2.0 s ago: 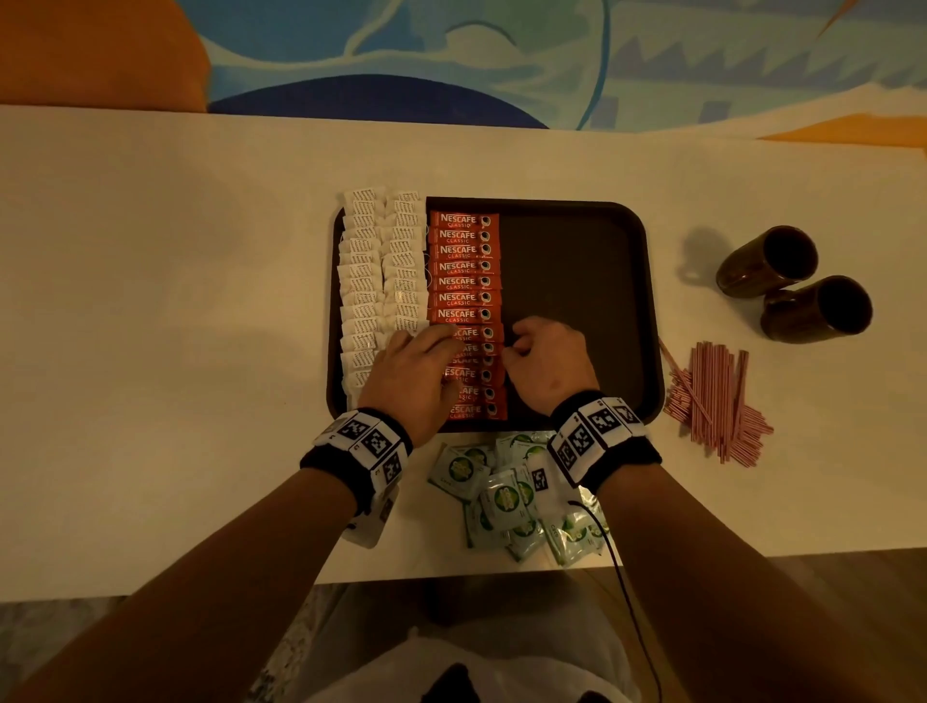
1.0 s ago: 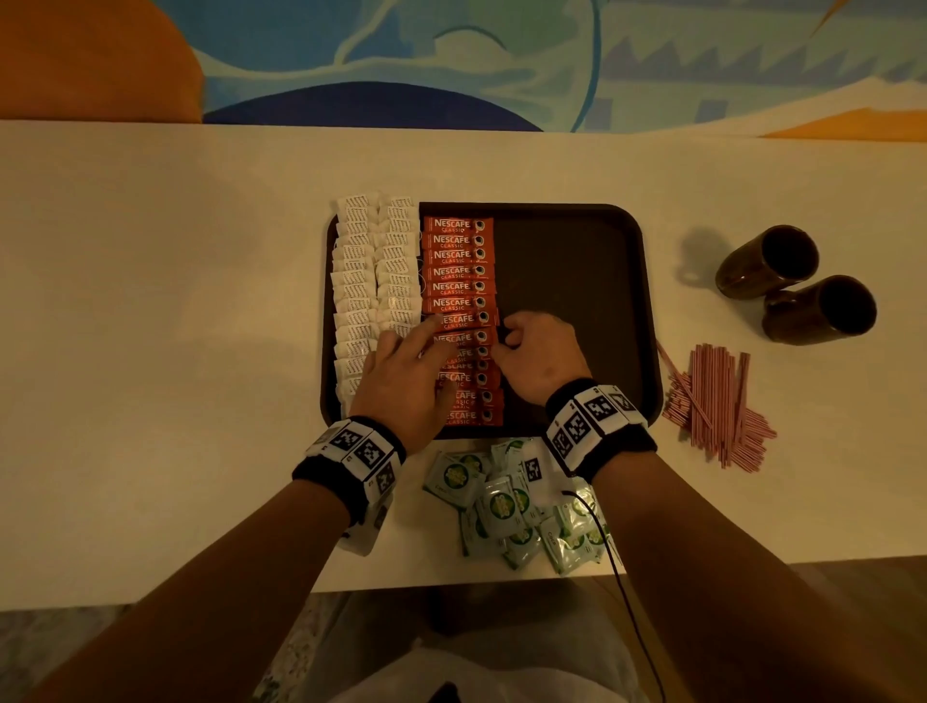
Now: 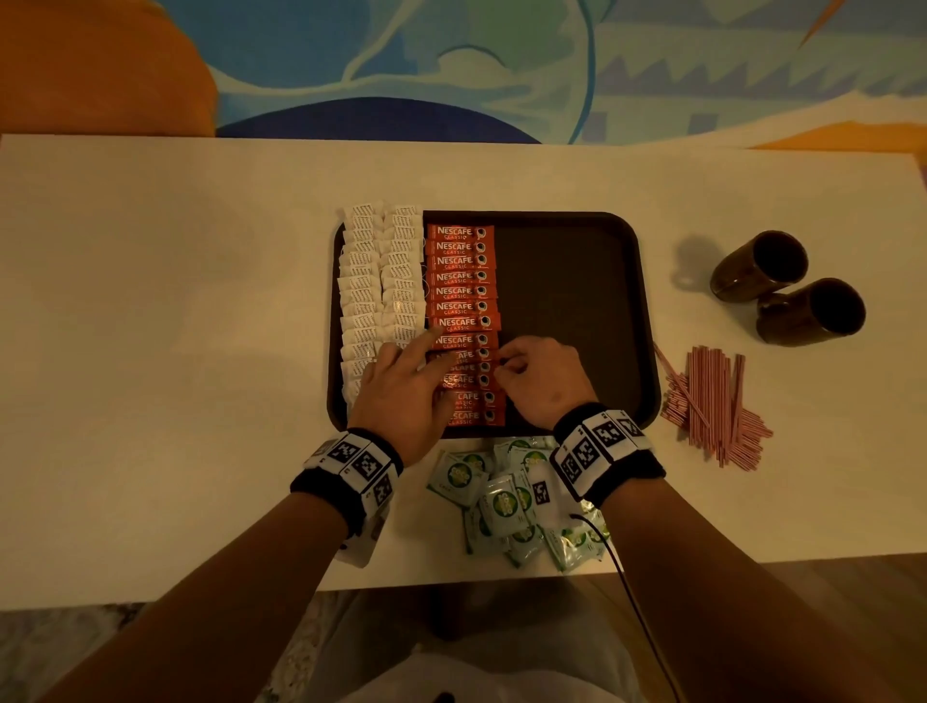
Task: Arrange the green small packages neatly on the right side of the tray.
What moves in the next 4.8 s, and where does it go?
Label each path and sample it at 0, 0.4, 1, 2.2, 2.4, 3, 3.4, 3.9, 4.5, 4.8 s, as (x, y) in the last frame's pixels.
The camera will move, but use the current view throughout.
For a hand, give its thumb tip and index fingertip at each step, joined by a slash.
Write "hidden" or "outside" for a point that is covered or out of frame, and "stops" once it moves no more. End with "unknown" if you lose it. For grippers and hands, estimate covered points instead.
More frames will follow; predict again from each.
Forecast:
green small packet: (459, 475) (459, 475) (465, 478) (452, 410) (477, 368) (525, 286) (526, 255) (520, 248) (515, 237) (514, 237)
green small packet: (504, 504) (504, 504) (505, 502) (534, 423) (560, 370) (592, 276) (567, 254) (558, 247) (551, 237) (552, 237)
left hand: (453, 393)/(453, 357) (445, 427)/(454, 406) (448, 498)/(462, 457) (444, 401)/(454, 390) (466, 356)/(482, 344) (517, 272)/(524, 265) (522, 240)/(526, 234) (525, 285)/(534, 267) (520, 277)/(527, 254) (520, 279)/(526, 252)
right hand: (497, 364)/(498, 350) (540, 410)/(537, 393) (498, 516)/(522, 472) (545, 425)/(544, 417) (571, 374)/(578, 360) (607, 269)/(605, 261) (577, 245)/(585, 236) (567, 276)/(555, 263) (556, 271)/(549, 251) (562, 273)/(551, 246)

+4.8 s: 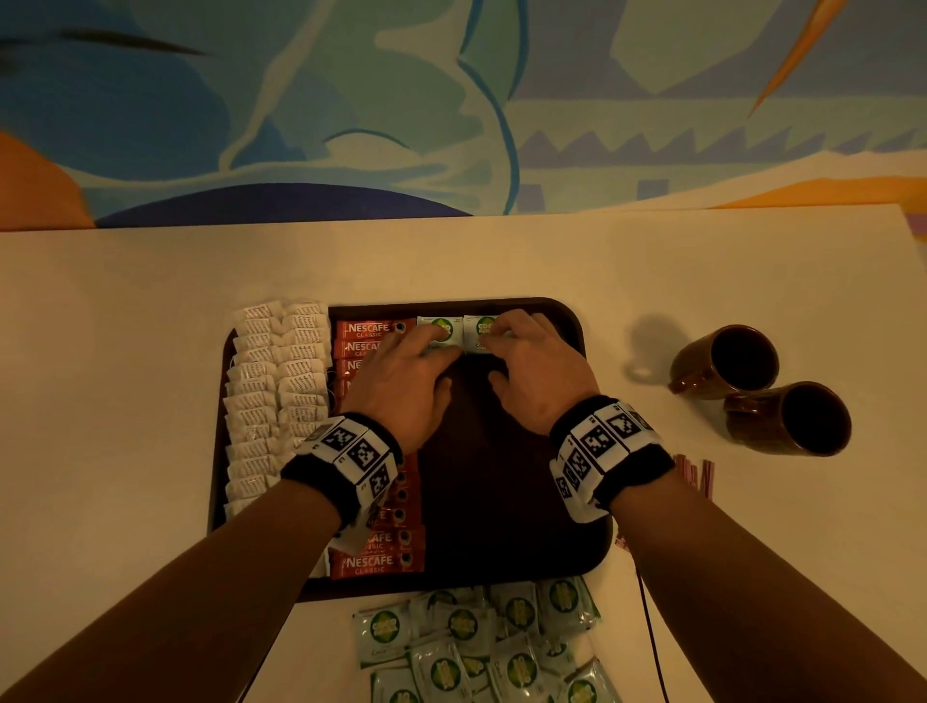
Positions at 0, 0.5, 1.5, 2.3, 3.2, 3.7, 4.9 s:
green small packet: (445, 673) (445, 673) (447, 671) (427, 664) (438, 456) (449, 373) (445, 357)
green small packet: (519, 670) (519, 670) (517, 660) (521, 664) (524, 451) (505, 371) (494, 355)
left hand: (442, 385)/(452, 350) (449, 385)/(458, 349) (453, 701)/(455, 649) (427, 670)/(430, 663) (424, 447)/(429, 443) (439, 362)/(440, 357) (431, 343)/(425, 334)
right hand: (493, 375)/(482, 339) (492, 372)/(486, 335) (510, 675)/(531, 648) (527, 686)/(534, 684) (534, 441)/(526, 437) (513, 357)/(512, 352) (502, 335)/(518, 326)

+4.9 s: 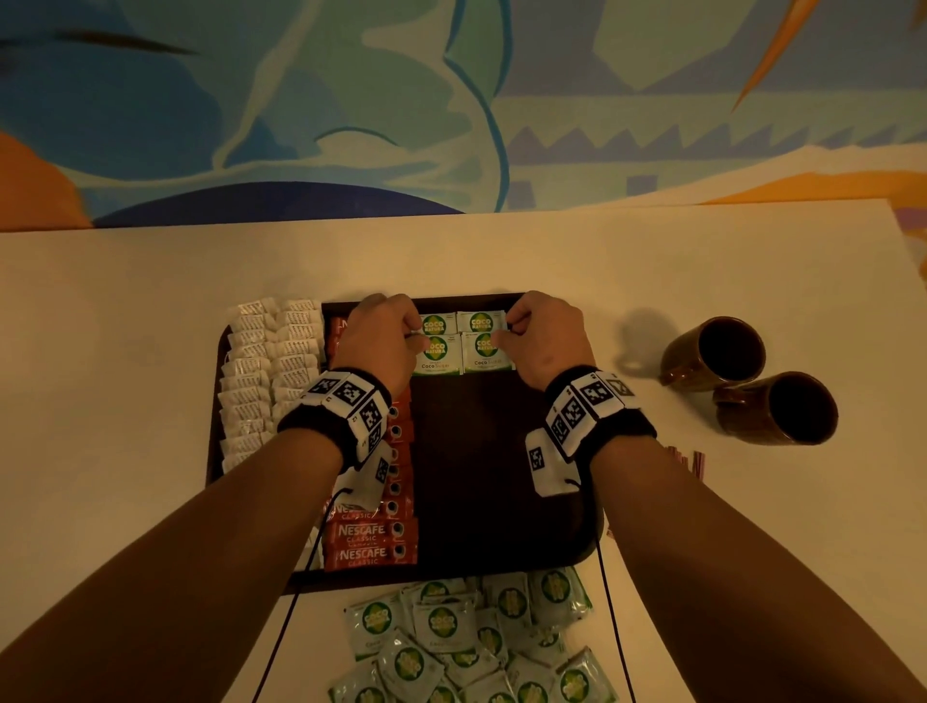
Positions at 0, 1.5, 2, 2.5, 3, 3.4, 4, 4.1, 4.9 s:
green small packet: (442, 622) (443, 623) (415, 597) (416, 422) (442, 383) (441, 379) stops
green small packet: (495, 691) (498, 692) (524, 633) (504, 407) (502, 373) (494, 371) stops
left hand: (424, 338)/(418, 329) (450, 651)/(451, 602) (414, 597)/(414, 592) (405, 408)/(411, 397) (429, 372)/(438, 364) (427, 369)/(433, 360) (439, 391)/(437, 372) (439, 392)/(438, 372) (415, 383)/(413, 360)
right hand: (493, 329)/(510, 320) outside/(519, 680) (525, 652)/(535, 653) (505, 411)/(518, 398) (507, 363)/(515, 358) (500, 357)/(517, 345) (497, 360)/(519, 347) (497, 359)/(518, 347) (504, 366)/(525, 351)

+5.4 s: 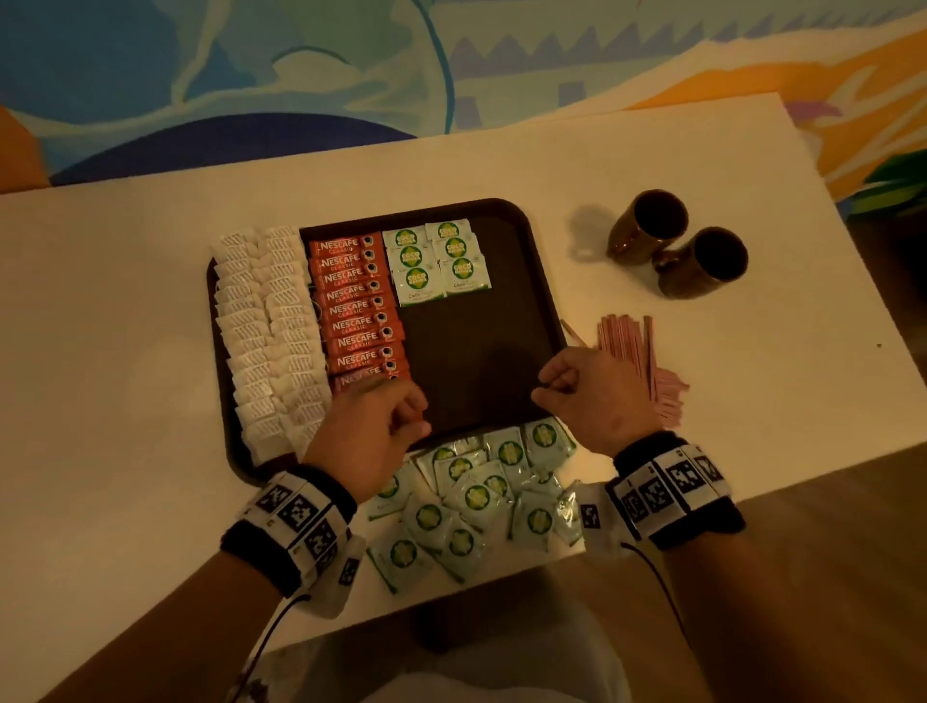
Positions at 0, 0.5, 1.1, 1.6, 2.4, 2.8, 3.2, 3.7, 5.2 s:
green small packet: (427, 517) (429, 515) (423, 505) (411, 385) (424, 308) (427, 309) (427, 307) (426, 306) (422, 300)
green small packet: (537, 520) (538, 521) (543, 513) (517, 375) (477, 290) (472, 299) (471, 298) stops
left hand: (428, 430)/(425, 412) (445, 542)/(444, 496) (420, 505)/(419, 502) (390, 391)/(394, 371) (408, 299)/(412, 286) (413, 302)/(408, 284) (428, 322)/(427, 298) (427, 318)/(424, 290) (405, 602)/(418, 550)
right hand: (533, 393)/(541, 381) (530, 539)/(543, 490) (552, 508)/(559, 506) (523, 369)/(521, 351) (477, 283)/(476, 264) (474, 289)/(482, 262) (476, 288)/(483, 257) (474, 287)/(483, 256) (567, 523)/(588, 488)

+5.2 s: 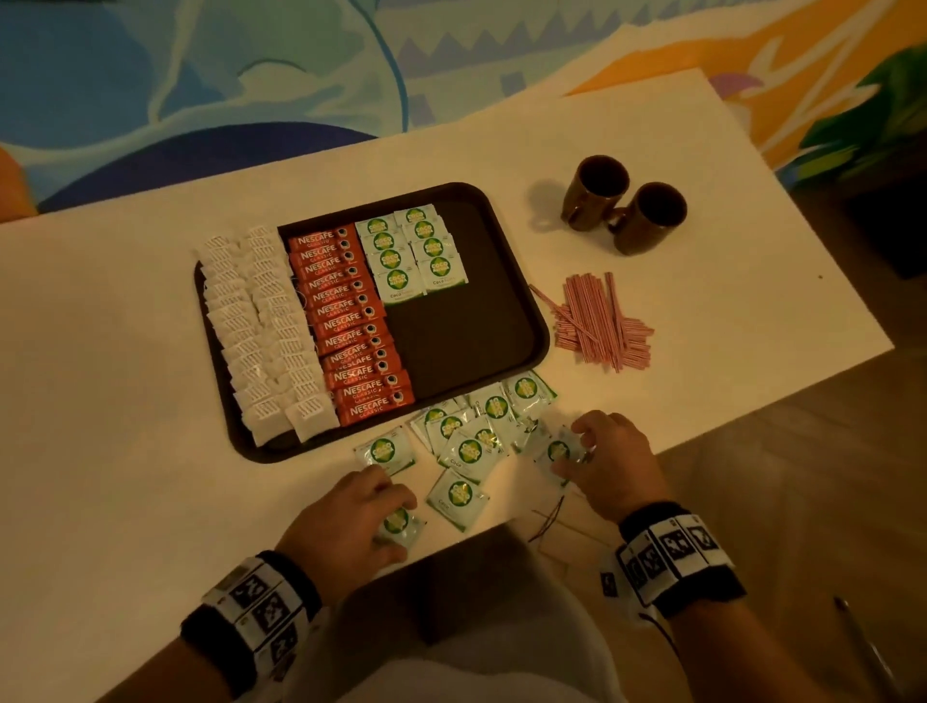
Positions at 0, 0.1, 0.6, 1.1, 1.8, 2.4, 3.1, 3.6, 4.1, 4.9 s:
green small packet: (398, 523) (398, 524) (398, 521) (410, 493) (417, 333) (407, 304) (414, 309) (413, 308) stops
green small packet: (558, 452) (558, 453) (560, 456) (551, 428) (475, 318) (452, 291) (454, 294) (451, 293) stops
left hand: (413, 549)/(419, 502) (407, 555)/(417, 503) (397, 551)/(407, 508) (416, 498)/(417, 486) (408, 328)/(409, 311) (399, 292)/(400, 279) (412, 323)/(410, 300) (411, 321)/(409, 299) (407, 313)/(396, 282) (427, 358)/(422, 335)
right hand: (555, 462)/(571, 430) (554, 473)/(573, 435) (552, 478)/(578, 444) (555, 435)/(560, 412) (484, 311)/(485, 299) (465, 275)/(469, 273) (472, 273)/(475, 279) (468, 272)/(474, 279) (445, 278)/(474, 277) (499, 324)/(509, 324)

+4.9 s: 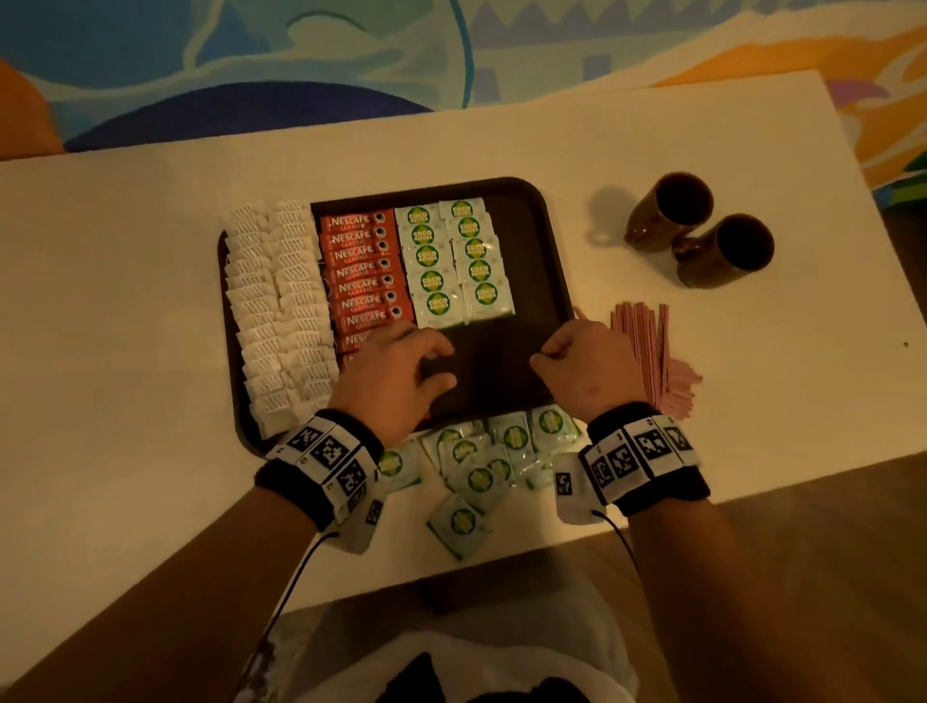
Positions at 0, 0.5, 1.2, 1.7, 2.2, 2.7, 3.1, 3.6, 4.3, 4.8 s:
green small packet: (461, 523) (461, 523) (450, 531) (437, 387) (446, 330) (453, 329) (449, 329) stops
green small packet: (479, 481) (479, 478) (481, 485) (515, 373) (498, 326) stops
left hand: (451, 381)/(449, 355) (458, 519)/(448, 501) (442, 525)/(442, 513) (422, 383)/(420, 374) (429, 324)/(431, 315) (456, 343)/(449, 317) (451, 341)/(446, 316) (449, 344)/(444, 318) (441, 378)/(433, 358) (405, 474)/(397, 458)
right hand: (535, 353)/(545, 353) (476, 488)/(498, 469) (487, 499)/(491, 489) (524, 369)/(524, 358) (506, 311)/(516, 289) (504, 306)/(519, 285) (508, 307)/(516, 294) (504, 309)/(515, 294) (517, 349)/(522, 339) (486, 461)/(504, 453)

